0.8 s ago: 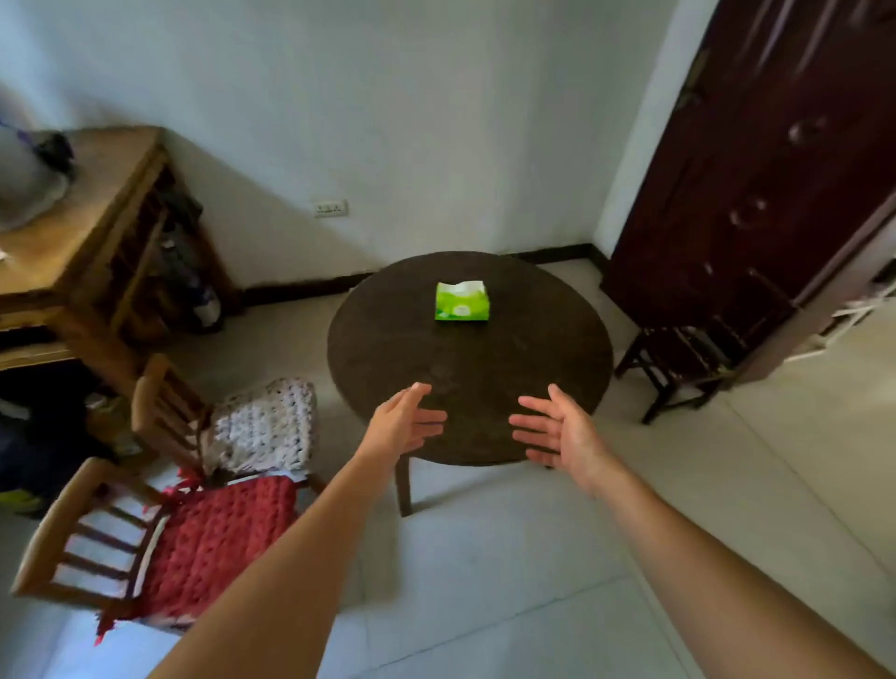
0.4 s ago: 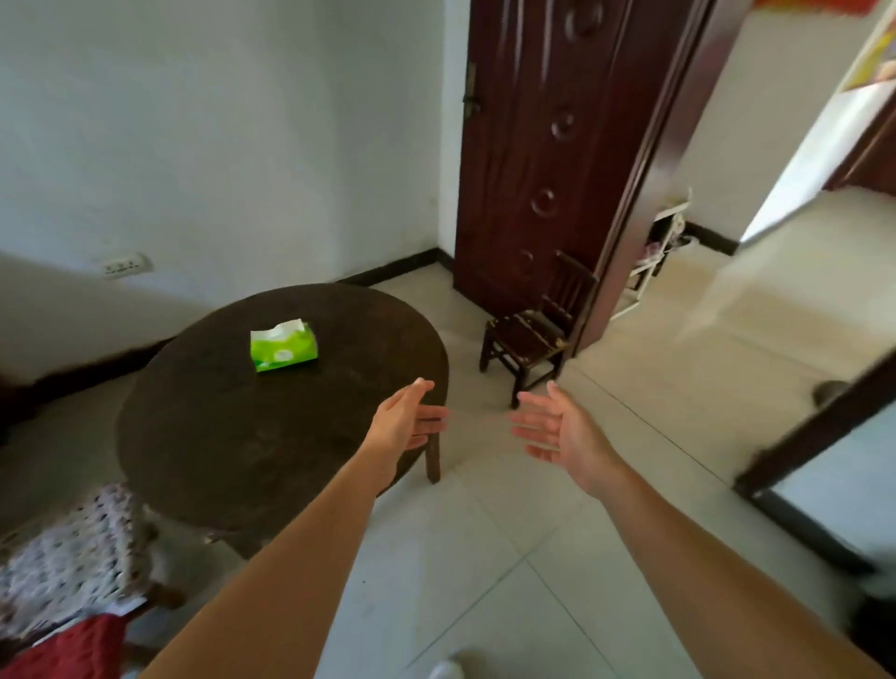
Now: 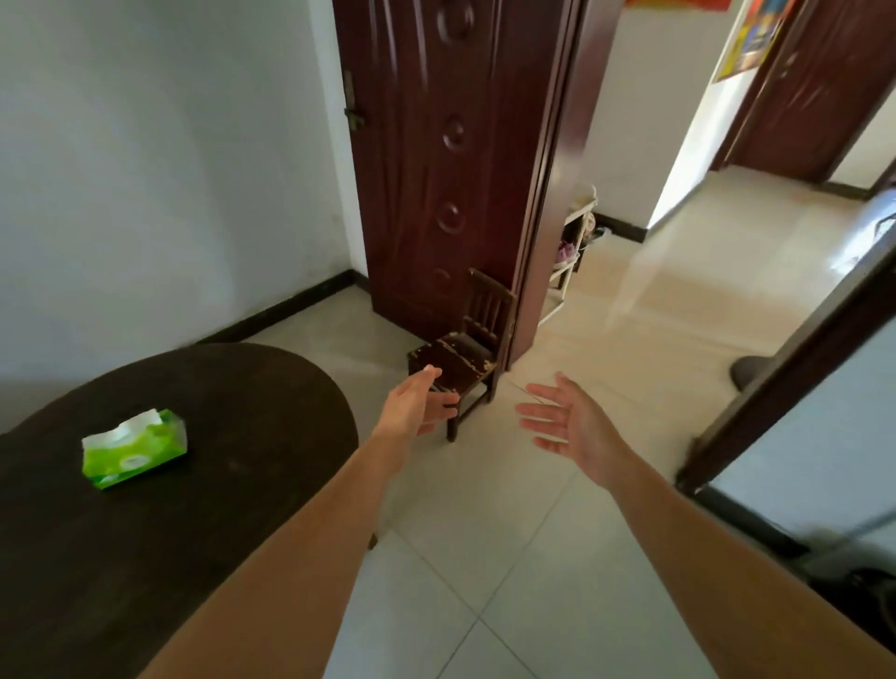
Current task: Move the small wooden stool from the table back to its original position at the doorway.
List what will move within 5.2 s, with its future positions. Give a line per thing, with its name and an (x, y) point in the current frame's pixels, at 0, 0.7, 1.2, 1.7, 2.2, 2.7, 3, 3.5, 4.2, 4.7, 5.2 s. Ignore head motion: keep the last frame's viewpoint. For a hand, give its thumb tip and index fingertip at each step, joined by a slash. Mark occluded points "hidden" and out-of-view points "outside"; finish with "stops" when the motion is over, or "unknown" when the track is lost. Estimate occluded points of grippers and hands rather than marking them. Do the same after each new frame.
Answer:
small dark brown wooden chair with chipped paint: (463, 357) (463, 357) (463, 357) (463, 357) (465, 356) (461, 358) (465, 359) (473, 378) (484, 505) outside outside
left hand: (430, 369)/(442, 373) (522, 268)/(525, 276) (505, 254)/(503, 261) (500, 265)/(494, 264) (514, 287)/(494, 287) (511, 291)/(504, 289) (510, 281)/(503, 281) (523, 273)/(510, 277) (536, 354)/(517, 365) (514, 521)/(490, 548) outside
right hand: (553, 375)/(522, 391) (594, 251)/(577, 263) (548, 229)/(538, 242) (514, 240)/(510, 248) (492, 279)/(491, 275) (489, 291)/(482, 285) (486, 283)/(474, 278) (493, 284)/(471, 281) (515, 390)/(474, 399) (514, 593)/(479, 638) outside

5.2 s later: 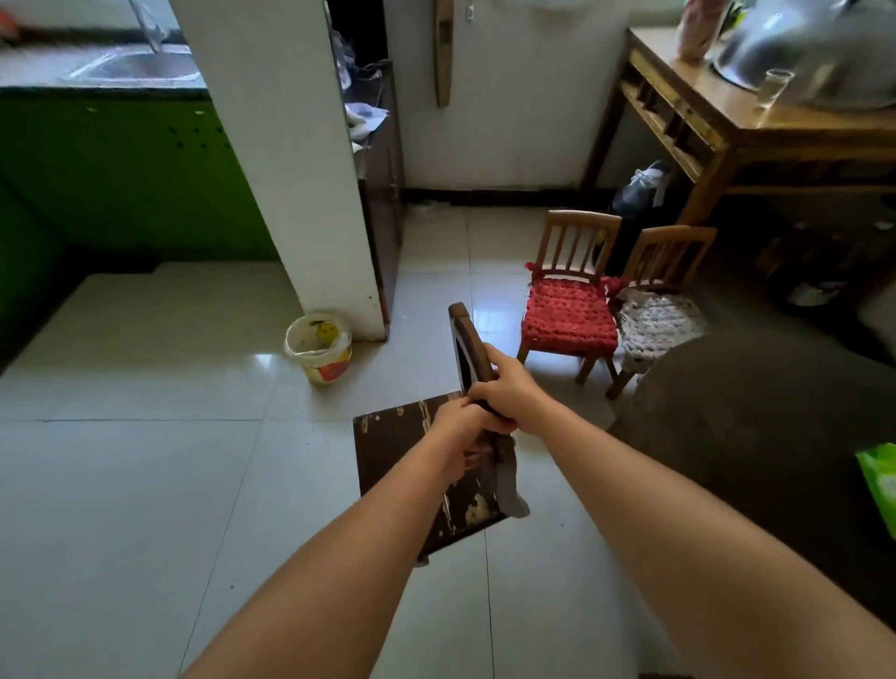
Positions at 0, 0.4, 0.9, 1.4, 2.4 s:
small dark brown wooden chair with chipped paint: (442, 451) (439, 349) (449, 276) (471, 265) (490, 283)
left hand: (510, 432)/(511, 415) (475, 295)/(482, 285) (481, 222)/(488, 219) (504, 221)/(508, 217) (524, 230)/(525, 228)
right hand: (466, 389)/(467, 351) (456, 271)/(461, 251) (472, 204)/(476, 186) (496, 209)/(500, 194) (519, 221)/(526, 218)

